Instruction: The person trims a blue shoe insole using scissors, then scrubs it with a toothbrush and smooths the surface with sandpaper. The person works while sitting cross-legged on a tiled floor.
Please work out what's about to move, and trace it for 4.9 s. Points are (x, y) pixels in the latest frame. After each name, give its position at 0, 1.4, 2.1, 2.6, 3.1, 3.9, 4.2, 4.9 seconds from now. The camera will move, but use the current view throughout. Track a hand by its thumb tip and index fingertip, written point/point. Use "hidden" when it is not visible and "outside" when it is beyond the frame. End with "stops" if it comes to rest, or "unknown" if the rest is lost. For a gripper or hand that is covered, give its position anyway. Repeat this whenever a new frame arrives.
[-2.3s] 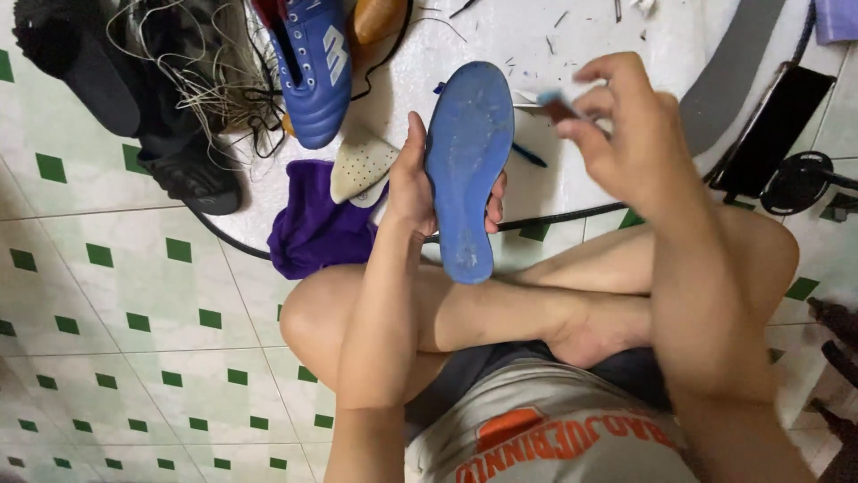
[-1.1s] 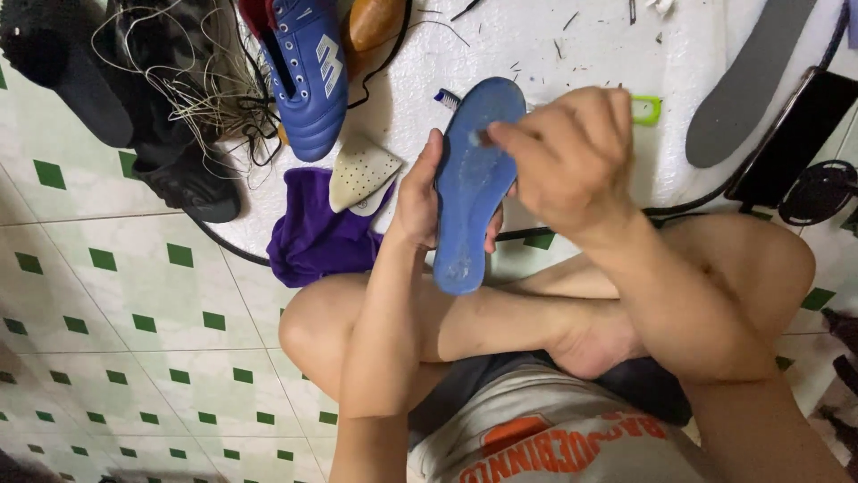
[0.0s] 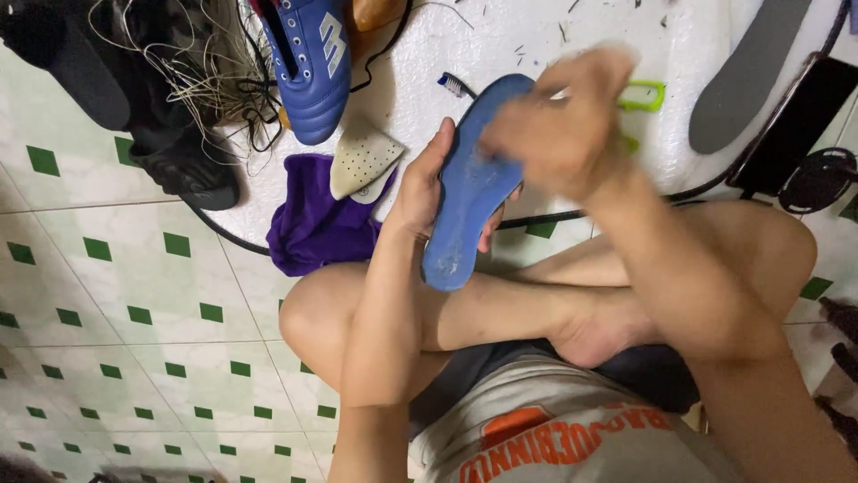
blue shoe insole: (472, 181) (481, 190) (471, 163) (467, 163) (464, 166) (470, 161) (472, 160) (467, 167)
brown sandpaper strip: (488, 148) (477, 166) (553, 77) (504, 99) (491, 116) (503, 101) (515, 91) (492, 116)
left hand: (439, 118)/(508, 163) (459, 128)/(517, 201) (424, 111)/(505, 132) (426, 106)/(502, 134) (415, 109)/(495, 172) (426, 105)/(492, 174) (433, 112)/(505, 141) (436, 116)/(503, 175)
right hand: (476, 126)/(483, 135) (480, 147)/(487, 151) (566, 105)/(543, 47) (511, 95)/(498, 95) (485, 127)/(466, 117) (494, 105)/(500, 103) (501, 84)/(513, 92) (478, 124)/(481, 116)

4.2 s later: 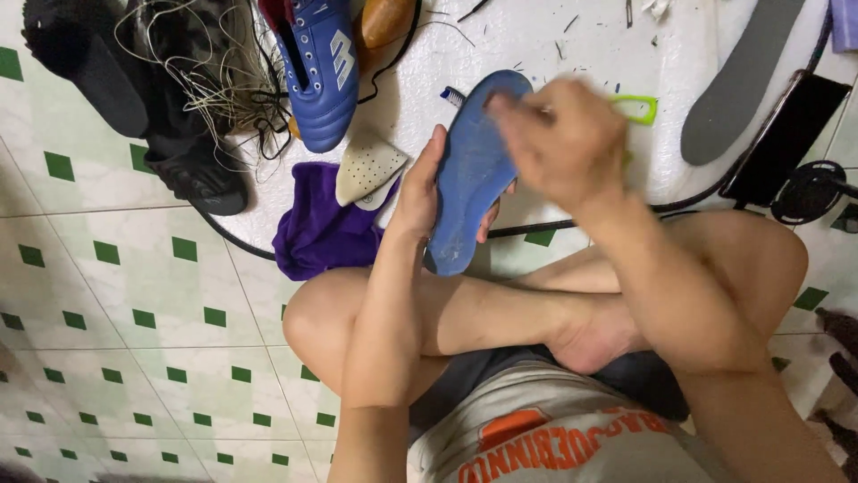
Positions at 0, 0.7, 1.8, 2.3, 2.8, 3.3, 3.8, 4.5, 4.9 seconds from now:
blue shoe insole: (471, 172) (466, 179) (471, 176) (470, 173) (464, 171) (465, 171) (468, 168) (457, 188) (462, 179)
brown sandpaper strip: (512, 107) (491, 131) (511, 109) (500, 128) (497, 166) (514, 155) (528, 105) (465, 168) (478, 144)
left hand: (434, 126)/(502, 154) (438, 130)/(500, 187) (424, 125)/(494, 186) (415, 126)/(492, 179) (416, 129)/(492, 173) (420, 128)/(491, 151) (410, 126)/(493, 147) (427, 137)/(461, 144) (416, 130)/(488, 194)
right hand: (499, 101)/(510, 108) (477, 138)/(480, 131) (495, 111)/(523, 121) (501, 132)/(503, 130) (498, 175)/(507, 174) (511, 149)/(499, 158) (543, 108)/(525, 96) (456, 167)/(460, 177) (470, 135)/(486, 145)

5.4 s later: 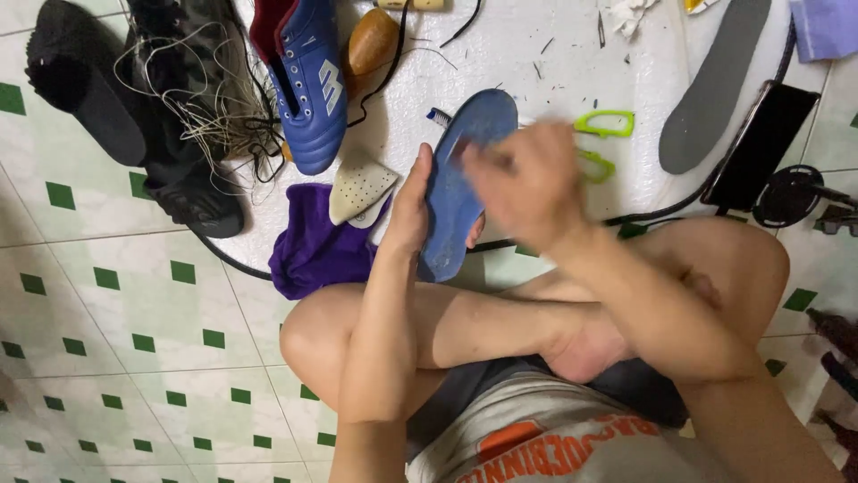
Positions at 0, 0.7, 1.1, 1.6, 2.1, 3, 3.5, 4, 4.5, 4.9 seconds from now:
blue shoe insole: (453, 188) (457, 171) (458, 171) (461, 178) (461, 170) (464, 186) (456, 191) (468, 181) (447, 192) (462, 185)
brown sandpaper strip: (475, 154) (454, 190) (453, 196) (491, 126) (454, 195) (487, 119) (460, 165) (491, 115) (454, 169) (495, 109)
left hand: (407, 141)/(479, 203) (407, 143)/(443, 188) (417, 139)/(447, 177) (432, 144)/(480, 165) (411, 145)/(442, 169) (429, 148)/(484, 174) (425, 144)/(466, 178) (431, 144)/(487, 172) (416, 149)/(456, 166) (425, 152)/(487, 170)
right hand: (455, 149)/(488, 165) (444, 188)/(455, 199) (447, 189)/(458, 202) (489, 131)/(490, 128) (443, 192)/(452, 199) (486, 130)/(477, 118) (462, 171)/(460, 170) (488, 120)/(488, 115) (450, 175)/(446, 171) (492, 111)/(488, 107)

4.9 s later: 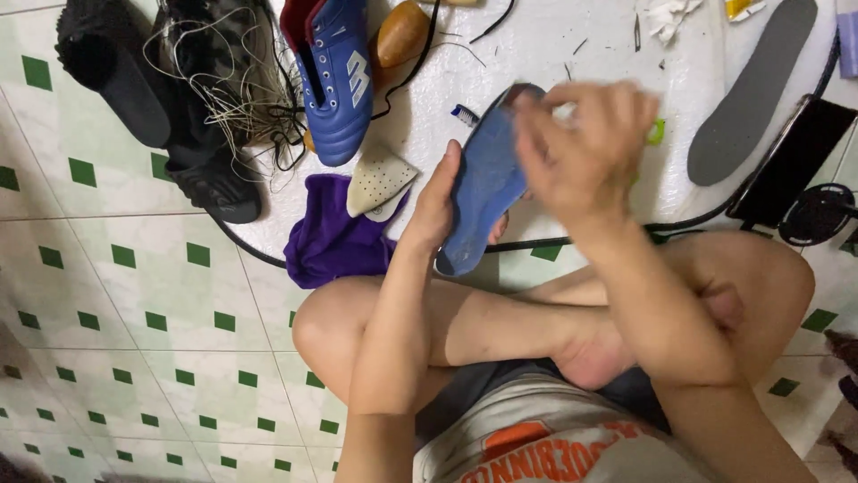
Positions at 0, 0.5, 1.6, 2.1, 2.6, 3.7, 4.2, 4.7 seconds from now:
blue shoe insole: (484, 178) (475, 184) (480, 186) (483, 182) (472, 188) (463, 177) (467, 183) (471, 182)
brown sandpaper strip: (526, 102) (492, 136) (498, 126) (513, 114) (481, 169) (544, 125) hidden hidden
left hand: (449, 143)/(511, 165) (444, 149)/(480, 162) (461, 126)/(508, 153) (450, 128)/(511, 140) (440, 147)/(476, 141) (406, 131)/(477, 134) (421, 122)/(452, 147) (433, 139)/(490, 143)
right hand: (523, 104)/(519, 99) (487, 154)/(486, 140) (493, 139)/(489, 127) (513, 119)/(517, 110) (485, 155)/(488, 167) (554, 111)/(534, 99) (469, 216)/(463, 215) (537, 130)/(540, 133)

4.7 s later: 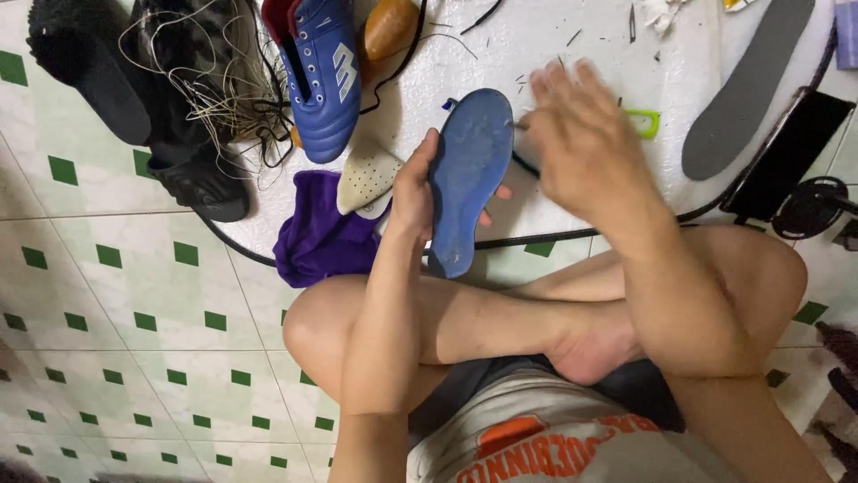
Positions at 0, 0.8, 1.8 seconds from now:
blue shoe insole: (468, 177) (433, 158) (438, 161)
brown sandpaper strip: hidden (598, 63) (623, 79)
blue and white toothbrush: (519, 161) (519, 161) (498, 119)
left hand: (428, 133)/(487, 137) (389, 119)/(438, 112) (394, 116)/(446, 114)
right hand: (536, 124)/(539, 127) (618, 71)/(599, 58) (549, 115)/(555, 115)

